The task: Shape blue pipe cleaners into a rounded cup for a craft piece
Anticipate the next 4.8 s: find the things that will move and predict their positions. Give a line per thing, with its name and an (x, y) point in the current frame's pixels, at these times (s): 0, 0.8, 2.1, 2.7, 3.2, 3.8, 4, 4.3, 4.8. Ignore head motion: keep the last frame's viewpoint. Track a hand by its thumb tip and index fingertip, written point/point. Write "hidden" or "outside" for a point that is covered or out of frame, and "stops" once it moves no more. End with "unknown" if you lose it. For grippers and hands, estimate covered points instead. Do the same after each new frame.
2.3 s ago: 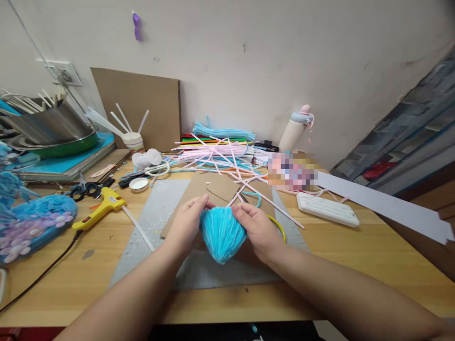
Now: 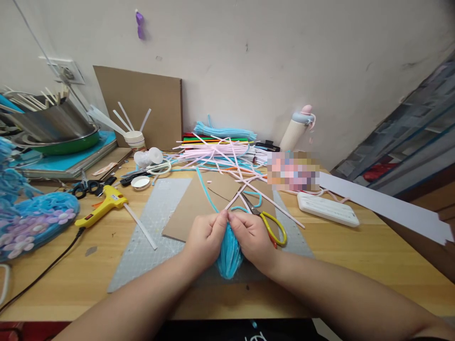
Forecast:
blue pipe cleaner cup: (229, 251) (224, 243) (224, 238) (225, 241) (227, 241) (226, 245) (226, 246) (225, 250) (226, 241)
left hand: (227, 212)/(217, 235) (214, 207)/(220, 225) (214, 200)/(208, 223) (220, 205)/(210, 227) (220, 210)/(214, 231) (222, 218)/(221, 236) (222, 218)/(221, 235) (222, 218)/(224, 238) (217, 218)/(224, 228)
right hand: (229, 215)/(236, 237) (231, 215)/(231, 230) (234, 213)/(233, 218) (232, 214)/(231, 223) (230, 225)/(226, 226) (226, 232)/(222, 233) (227, 231)/(223, 233) (225, 236)/(220, 236) (227, 231)/(225, 230)

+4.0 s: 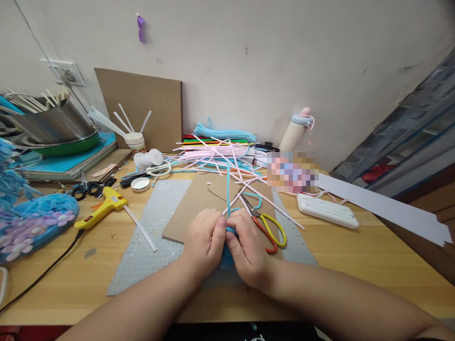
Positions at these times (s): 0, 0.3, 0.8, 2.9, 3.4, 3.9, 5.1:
blue pipe cleaner cup: (227, 247) (225, 251) (227, 242) (206, 213) (221, 226) (215, 209) (230, 238)
left hand: (223, 219)/(222, 237) (222, 219)/(225, 239) (218, 220)/(224, 230) (198, 192)/(210, 205) (213, 196)/(216, 205) (201, 191)/(206, 195) (223, 206)/(218, 225)
right hand: (227, 233)/(223, 235) (225, 238)/(220, 238) (227, 232)/(225, 232) (226, 226)/(216, 218) (234, 210)/(225, 211) (240, 201)/(229, 204) (229, 214)/(234, 224)

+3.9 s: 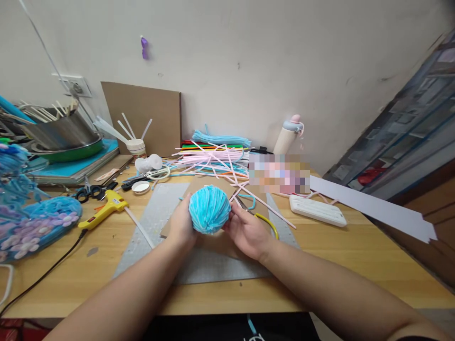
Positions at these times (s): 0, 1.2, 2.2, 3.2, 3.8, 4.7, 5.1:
blue pipe cleaner cup: (210, 208) (223, 234) (215, 219) (223, 246) (217, 222) (236, 209) (233, 202)
left hand: (197, 192)/(202, 196) (217, 205)/(212, 222) (196, 197)/(206, 213) (217, 212)/(209, 233) (196, 198)/(200, 220) (207, 198)/(207, 205) (219, 208)/(216, 207)
right hand: (232, 200)/(222, 204) (222, 212)/(227, 221) (234, 204)/(228, 207) (226, 216)/(235, 235) (237, 207)/(234, 200) (244, 192)/(232, 192) (249, 191)/(238, 190)

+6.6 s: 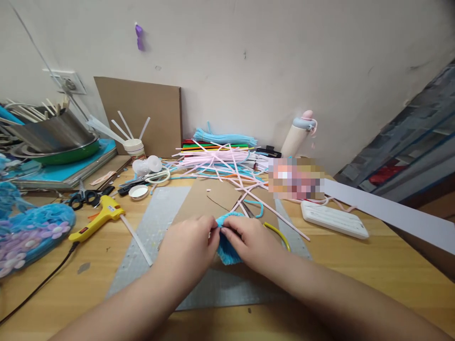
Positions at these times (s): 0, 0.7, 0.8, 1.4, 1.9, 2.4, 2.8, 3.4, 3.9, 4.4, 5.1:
blue pipe cleaner cup: (228, 241) (224, 235) (224, 236) (225, 238) (226, 238) (226, 237) (225, 237) (225, 211) (235, 219) (216, 225) (211, 218)
left hand: (215, 230)/(213, 236) (216, 233)/(215, 240) (216, 233)/(216, 240) (219, 234)/(217, 242) (220, 234)/(217, 241) (219, 234)/(217, 241) (217, 231)/(216, 239) (201, 206)/(199, 209) (212, 210)/(223, 223) (215, 225)/(223, 214) (225, 228)/(224, 217)
right hand: (223, 231)/(225, 239) (219, 227)/(223, 242) (220, 228)/(221, 240) (221, 230)/(222, 242) (220, 231)/(221, 243) (220, 231)/(221, 244) (221, 229)/(221, 243) (240, 209)/(234, 201) (244, 229)/(247, 201) (242, 219)/(233, 203) (234, 221)/(231, 213)

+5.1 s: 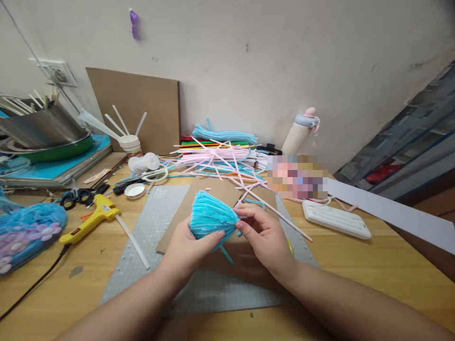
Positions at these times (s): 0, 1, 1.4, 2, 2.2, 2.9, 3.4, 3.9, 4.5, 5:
blue pipe cleaner cup: (212, 220) (213, 227) (213, 213) (225, 217) (223, 220) (221, 241) (220, 242) (221, 241) (222, 236) (222, 236)
left hand: (227, 230)/(225, 218) (229, 238)/(232, 229) (224, 231)/(229, 222) (229, 239)/(228, 226) (227, 233)/(225, 233) (226, 230)/(226, 230) (225, 233)/(224, 233) (228, 236)/(227, 236) (224, 236)/(223, 236) (223, 235)/(223, 236)
right hand: (236, 222)/(232, 214) (238, 222)/(238, 218) (235, 218)/(230, 208) (243, 212)/(229, 208) (236, 215)/(226, 208) (229, 228)/(228, 226) (230, 233)/(230, 237) (236, 235)/(234, 241) (301, 174)/(297, 169) (296, 167)/(304, 168)

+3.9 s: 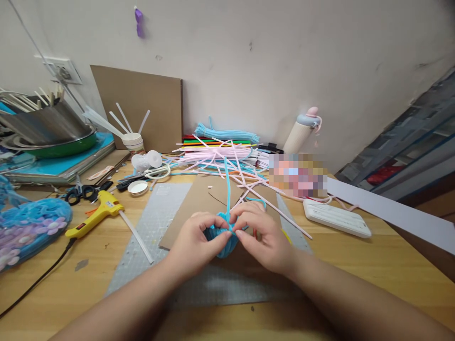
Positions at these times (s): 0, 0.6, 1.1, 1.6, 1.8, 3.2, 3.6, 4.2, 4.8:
blue pipe cleaner cup: (224, 236) (224, 231) (224, 231) (224, 228) (225, 225) (222, 240) (222, 239) (222, 239) (217, 230)
smartphone: (299, 177) (295, 177) (295, 177) (292, 178) (288, 178) hidden (298, 179) (296, 179) (290, 179)
right hand: (238, 230)/(236, 237) (302, 173)/(299, 168) (298, 166)/(305, 167) unknown

